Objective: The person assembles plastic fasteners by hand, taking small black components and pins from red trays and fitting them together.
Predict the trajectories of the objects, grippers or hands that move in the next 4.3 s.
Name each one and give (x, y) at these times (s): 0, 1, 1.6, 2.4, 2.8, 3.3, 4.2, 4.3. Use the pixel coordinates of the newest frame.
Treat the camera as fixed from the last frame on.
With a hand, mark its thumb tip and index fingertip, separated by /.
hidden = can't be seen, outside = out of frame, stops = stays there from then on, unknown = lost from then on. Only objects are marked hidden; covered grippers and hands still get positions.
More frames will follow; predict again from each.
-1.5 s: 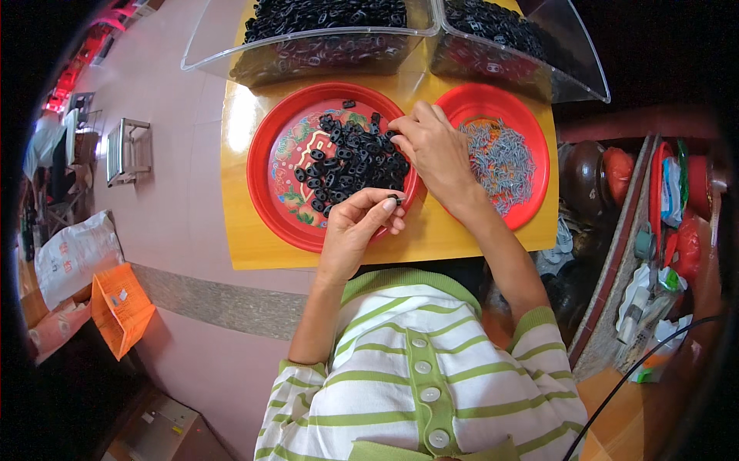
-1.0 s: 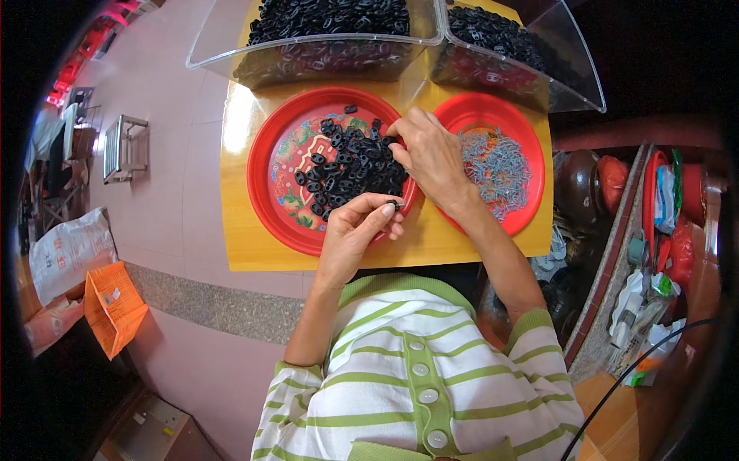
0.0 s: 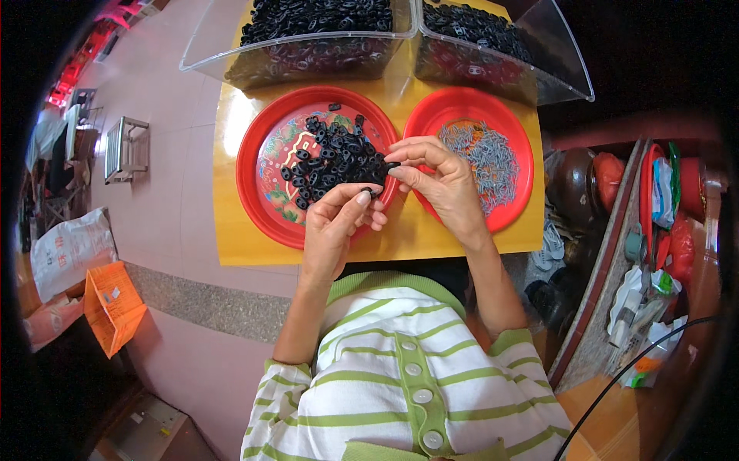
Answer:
small black plastic insert with pin: (369, 192) (375, 190) (375, 190) (377, 190) (368, 188) (371, 189) (383, 206) (383, 206)
black plastic fastener frame: (391, 166) (391, 182) (384, 182) (380, 186) (371, 186) (373, 188) (386, 205) (386, 205)
left hand: (361, 195)/(375, 188) (365, 192)/(373, 185) (367, 192)/(373, 186) (374, 197)/(384, 187) (353, 188)/(369, 185) (353, 189)/(366, 193) (376, 213)/(378, 192) (378, 213)/(380, 193)
right hand: (400, 168)/(394, 153) (398, 186)/(393, 177) (394, 190)/(387, 176) (392, 191)/(384, 179) (376, 204)/(378, 178) (379, 203)/(382, 181) (386, 219)/(390, 204) (386, 219)/(390, 204)

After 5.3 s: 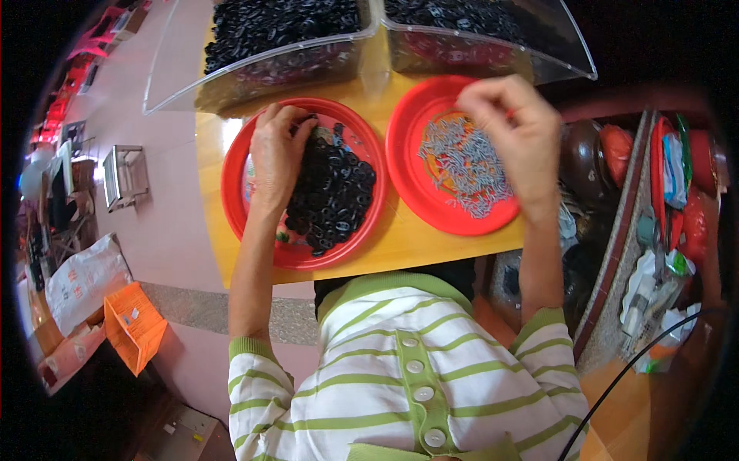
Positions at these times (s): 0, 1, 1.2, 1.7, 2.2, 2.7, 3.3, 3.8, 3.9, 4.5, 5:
small black plastic insert: hidden (368, 226) (387, 243) (365, 226) (352, 227) (350, 228) (356, 214) (355, 206) (348, 200) (354, 216) (354, 217)
small metal pin: hidden hidden hidden (430, 186) (355, 223) (353, 224) (363, 213) (360, 204) (354, 199) (361, 217) (362, 217)
left hand: (310, 123)/(303, 118) (359, 227)/(359, 219) (382, 244)/(381, 237) (359, 232)/(370, 218) (343, 232)/(355, 222) (343, 234)/(353, 223) (351, 222)/(361, 207) (351, 212)/(356, 194) (341, 210)/(347, 192) (350, 222)/(357, 215) (353, 223)/(359, 217)
right hand: (470, 108)/(472, 100) (438, 181)/(441, 177) (440, 180)/(441, 174) (433, 194)/(433, 186) (366, 222)/(360, 216) (363, 224)/(357, 218) (376, 212)/(371, 204) (368, 204)/(365, 201) (367, 194)/(364, 190) (314, 143)/(316, 132) (309, 159)/(307, 144)

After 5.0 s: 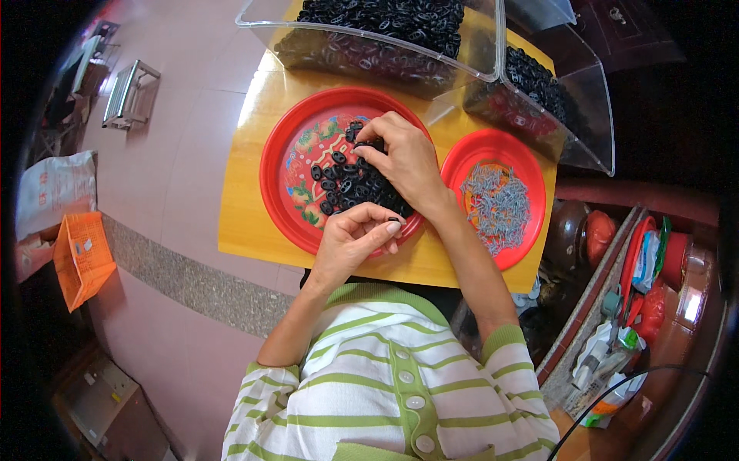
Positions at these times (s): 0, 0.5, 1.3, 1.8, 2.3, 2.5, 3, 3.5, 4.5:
small black plastic insert: (396, 220) (391, 222) (391, 217) (398, 210) (405, 212) stops
black plastic fastener frame: (359, 145) (401, 162) (412, 212) (415, 207) (420, 210) (424, 208) (415, 211) (413, 211) (409, 208)
left hand: (394, 225)/(399, 222) (387, 223)/(391, 218) (383, 221)/(389, 210) (391, 212)/(397, 207) (401, 212)/(403, 207) stops
right hand: (365, 151)/(369, 136) (406, 169)/(404, 160) (418, 221)/(416, 202) (423, 215)/(418, 196) (428, 218)/(425, 204) (429, 216)/(428, 201) (425, 218)/(422, 205) stops

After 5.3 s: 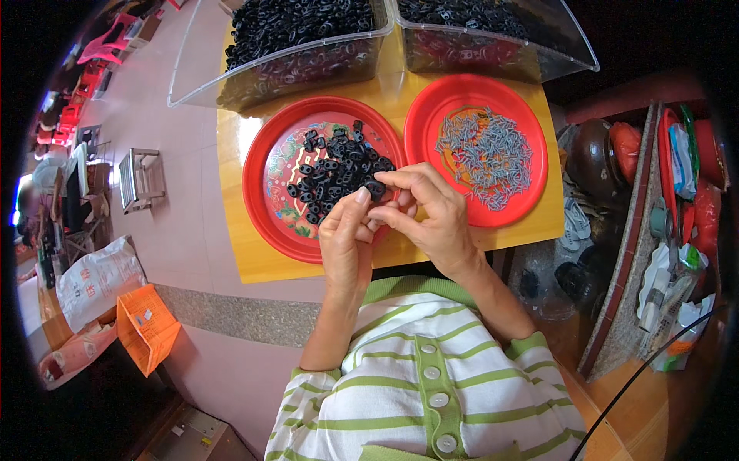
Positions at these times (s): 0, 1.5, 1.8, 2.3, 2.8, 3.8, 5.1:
small black plastic insert: (373, 190) (374, 187) (385, 183) (393, 194) (388, 226) (390, 225) hidden
black plastic fastener frame: (375, 189) (376, 185) (388, 181) (396, 192) (391, 225) (392, 224) hidden
left hand: (358, 198)/(371, 190) (362, 195)/(368, 182) (375, 192)/(381, 181) (385, 201)/(395, 195) (372, 229)/(382, 233) (377, 230)/(382, 217) (340, 135)/(334, 128)
right hand: (387, 207)/(390, 178) (387, 186)/(387, 178) (398, 182)/(396, 175) (405, 197)/(403, 184) (395, 245)/(399, 216) (393, 237)/(395, 216) (466, 172)/(467, 168)

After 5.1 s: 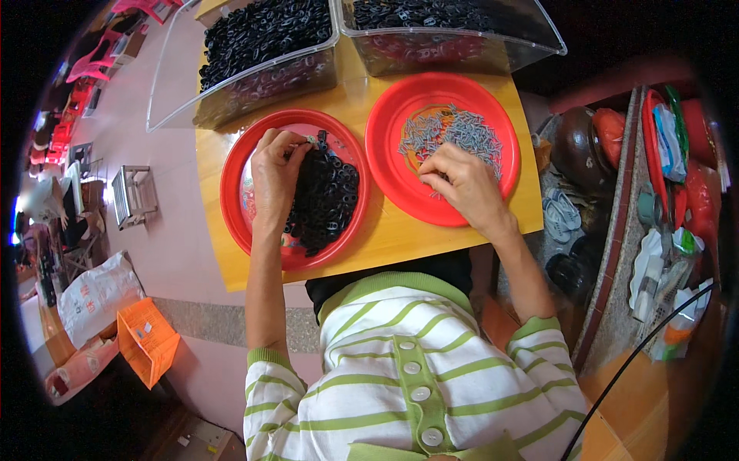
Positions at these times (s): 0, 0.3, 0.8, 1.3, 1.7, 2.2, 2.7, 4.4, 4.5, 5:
small black plastic insert: (289, 151) (338, 187) (383, 227) (378, 212) (368, 213) (363, 215) (360, 211) (349, 214) (348, 214) (339, 215)
small metal pin: hidden hidden hidden (398, 191) (373, 207) (367, 211) (367, 210) (356, 213) (355, 213) (346, 215)
left hand: (307, 147)/(301, 141) (331, 183)/(328, 184) (382, 228)/(382, 221) (373, 217)/(384, 201) (360, 217)/(372, 207) (359, 219)/(369, 209) (356, 216)/(366, 208) (345, 219)/(355, 211) (344, 217)/(355, 210) (339, 220)/(349, 211)
right hand: (431, 174)/(432, 169) (429, 185)/(432, 180) (424, 167)/(424, 163) (410, 189)/(406, 182) (384, 205)/(380, 198) (377, 212)/(372, 207) (375, 209)/(369, 200) (331, 172)/(330, 162) (331, 174)/(330, 162) (339, 168)/(339, 158)

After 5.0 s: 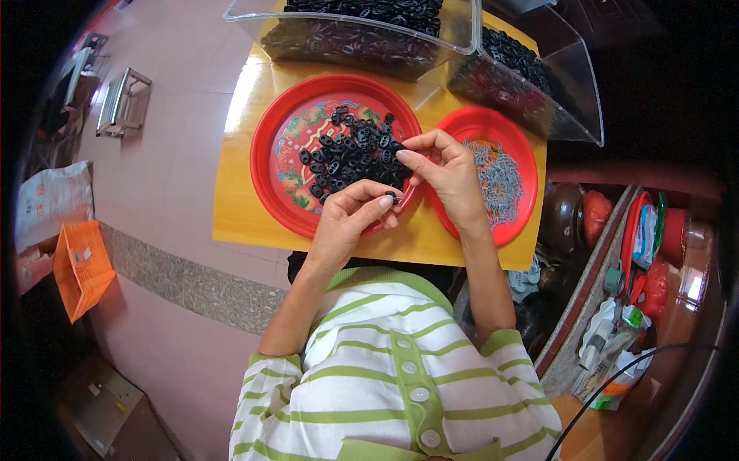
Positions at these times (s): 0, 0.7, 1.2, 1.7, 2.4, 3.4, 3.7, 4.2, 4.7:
small black plastic insert: (390, 196) (379, 173) (393, 168) (378, 159) (387, 181) (394, 185) stops
black plastic fastener frame: (397, 148) (407, 160) (403, 164) (414, 158) (407, 171) (398, 181) (396, 183) (397, 186) (398, 190)
left hand: (390, 200)/(400, 196) (374, 175)/(383, 165) (389, 173)/(391, 166) (377, 164)/(378, 156) (380, 184)/(386, 175) (384, 190)/(393, 179) (386, 192)/(393, 182) (376, 184)/(384, 185) (382, 193)/(388, 175)
right hand: (409, 154)/(410, 144) (421, 162)/(411, 148) (412, 172)/(407, 156) (421, 168)/(420, 145) (419, 179)/(413, 164) (412, 191)/(406, 178) (406, 193)/(403, 179) (396, 199)/(404, 175) (400, 205)/(407, 187)

